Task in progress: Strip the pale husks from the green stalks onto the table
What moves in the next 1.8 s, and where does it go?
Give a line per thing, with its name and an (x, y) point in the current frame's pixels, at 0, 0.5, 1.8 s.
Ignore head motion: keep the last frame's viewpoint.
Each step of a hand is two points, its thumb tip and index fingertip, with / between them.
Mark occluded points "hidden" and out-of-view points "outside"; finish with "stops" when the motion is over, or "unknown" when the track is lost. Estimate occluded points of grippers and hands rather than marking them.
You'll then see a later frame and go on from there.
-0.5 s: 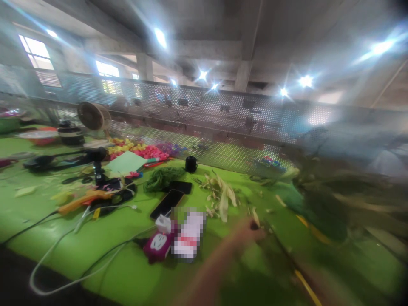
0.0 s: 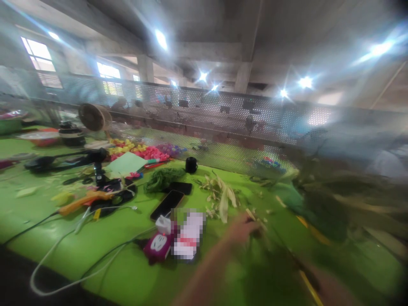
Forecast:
green stalk with pale husks: (278, 242) (270, 243) (258, 224)
left hand: (264, 224)/(262, 223) (263, 223)/(255, 218) (254, 209)/(248, 211)

